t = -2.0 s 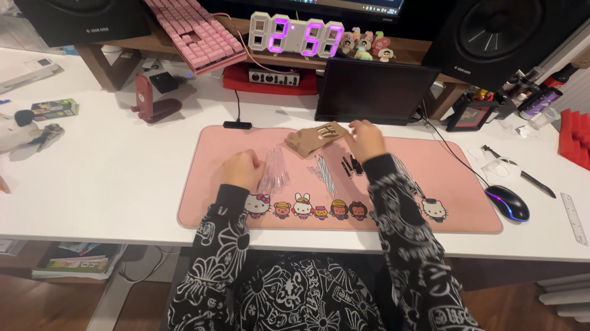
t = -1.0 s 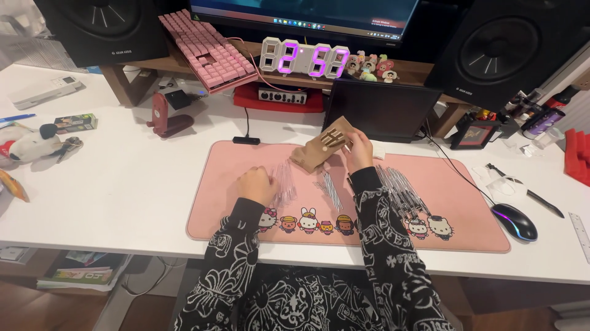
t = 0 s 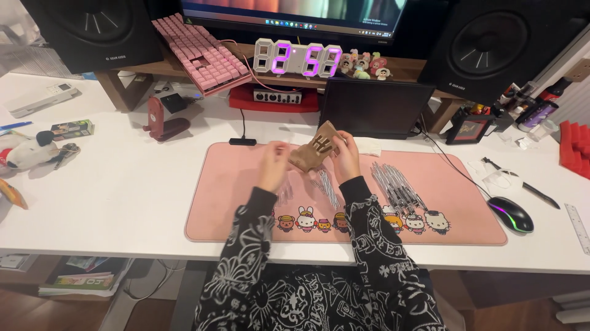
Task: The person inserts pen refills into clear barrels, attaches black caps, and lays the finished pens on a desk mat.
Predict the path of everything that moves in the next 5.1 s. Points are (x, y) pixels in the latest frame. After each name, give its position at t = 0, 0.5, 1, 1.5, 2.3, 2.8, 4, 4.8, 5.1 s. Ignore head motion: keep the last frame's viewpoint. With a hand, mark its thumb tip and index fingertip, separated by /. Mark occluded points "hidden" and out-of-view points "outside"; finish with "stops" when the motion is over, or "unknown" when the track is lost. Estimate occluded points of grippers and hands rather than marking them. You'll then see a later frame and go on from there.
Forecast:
brown cloth with logo: (315, 149) (314, 144) (318, 147) (318, 147) (325, 149) (321, 146) (327, 150) (329, 149) (319, 146)
clear pen barrel: (280, 153) (307, 146) (319, 143) (323, 138) (320, 151) (326, 140) (322, 152) (320, 150) (324, 137)
left hand: (286, 148)/(286, 146) (310, 149)/(309, 147) (316, 153)/(312, 154) (313, 155)/(310, 154) (316, 157)/(314, 157) (318, 161)/(314, 154) (310, 154)/(316, 164) (315, 158)/(311, 159) (316, 156)/(311, 157)
right hand: (335, 136)/(337, 132) (325, 135)/(314, 136) (322, 140)/(318, 138) (321, 141)/(317, 143) (337, 133)/(333, 131) (327, 138)/(324, 135) (342, 131)/(340, 129) (342, 131)/(338, 130) (323, 139)/(320, 138)

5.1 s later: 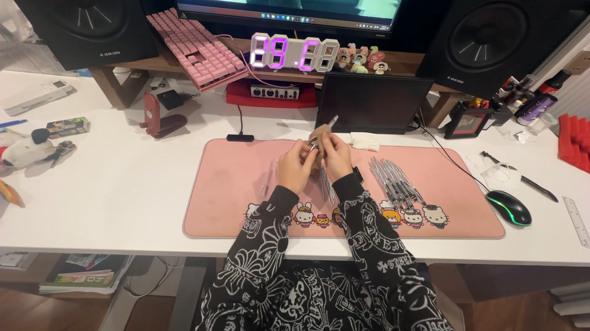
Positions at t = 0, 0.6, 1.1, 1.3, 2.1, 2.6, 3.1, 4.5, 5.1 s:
clear pen barrel: (324, 132) (323, 144) (320, 145) (314, 144) (310, 142) (315, 147) (315, 150) stops
right hand: (323, 134)/(320, 133) (333, 129)/(329, 128) (342, 127)/(338, 126) (338, 128)/(334, 130) (328, 132)/(325, 131) (320, 137)/(317, 135) (324, 135)/(320, 134) (332, 132)/(328, 131) (328, 132)/(328, 136)

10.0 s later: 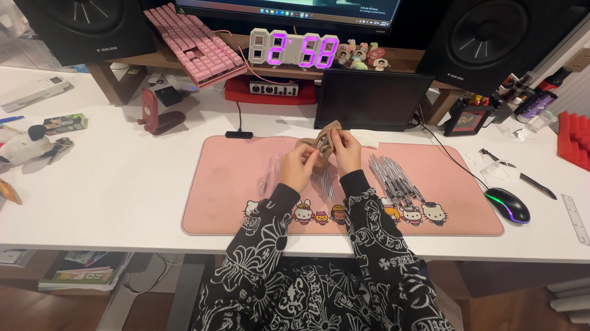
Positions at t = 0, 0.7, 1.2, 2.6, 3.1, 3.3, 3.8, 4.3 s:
clear pen barrel: (320, 148) (315, 147) (299, 136) (321, 149) (323, 147) (323, 147) (322, 147) (293, 126)
left hand: (317, 152)/(317, 153) (315, 152)/(312, 150) (299, 137)/(299, 134) (320, 154)/(318, 150) (319, 154)/(319, 156) (319, 154)/(318, 155) (319, 154)/(318, 155) (288, 137)/(292, 138)

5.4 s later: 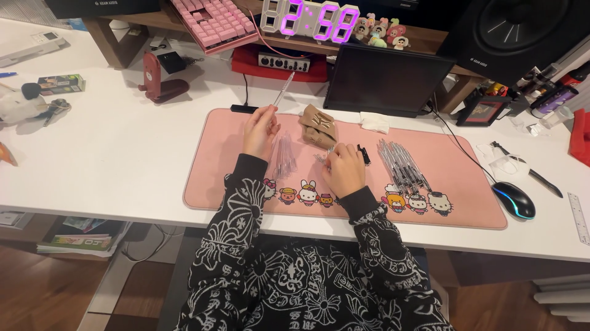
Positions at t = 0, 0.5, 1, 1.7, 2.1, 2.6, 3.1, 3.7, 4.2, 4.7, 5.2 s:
clear pen barrel: (283, 92) (283, 92) (283, 92) (284, 93) (284, 93) (284, 93) (282, 92) (284, 92) (286, 92) (285, 94) (277, 111)
small clear pen tip: hidden hidden hidden hidden hidden hidden hidden hidden hidden (324, 176) (327, 149)
left hand: (274, 106)/(276, 107) (273, 106)/(276, 107) (273, 106)/(276, 107) (274, 106)/(277, 108) (274, 106)/(277, 108) (274, 106)/(277, 109) (273, 106)/(275, 108) (274, 105)/(277, 108) (274, 107)/(278, 109) (275, 107)/(279, 110) (285, 111)/(288, 111)
right hand: (327, 167)/(331, 167) (327, 160)/(329, 161) (332, 157)/(333, 158) (335, 163)/(336, 161) (330, 171)/(331, 166) (329, 186)/(331, 180) (335, 177)/(332, 172) (333, 184)/(335, 179) (331, 185)/(336, 180) (330, 183)/(333, 182) (324, 150)/(328, 141)

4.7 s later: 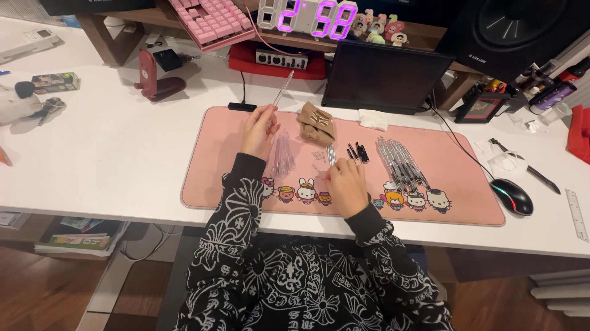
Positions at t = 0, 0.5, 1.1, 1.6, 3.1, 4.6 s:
clear pen barrel: (282, 91) (274, 108) (284, 113) (287, 114) (293, 118) (291, 121)
small clear pen tip: (322, 173) (324, 146) (335, 117) (332, 119) (329, 120) (321, 125)
left hand: (272, 104)/(276, 107) (282, 108)/(285, 108) (296, 113)/(296, 112) (301, 117)/(300, 114) (306, 121)/(306, 116) (310, 124)/(310, 120)
right hand: (328, 180)/(331, 180) (321, 147)/(325, 139) (337, 115)/(335, 110) (336, 116)/(335, 115) (337, 116)/(334, 115) (327, 124)/(324, 121)

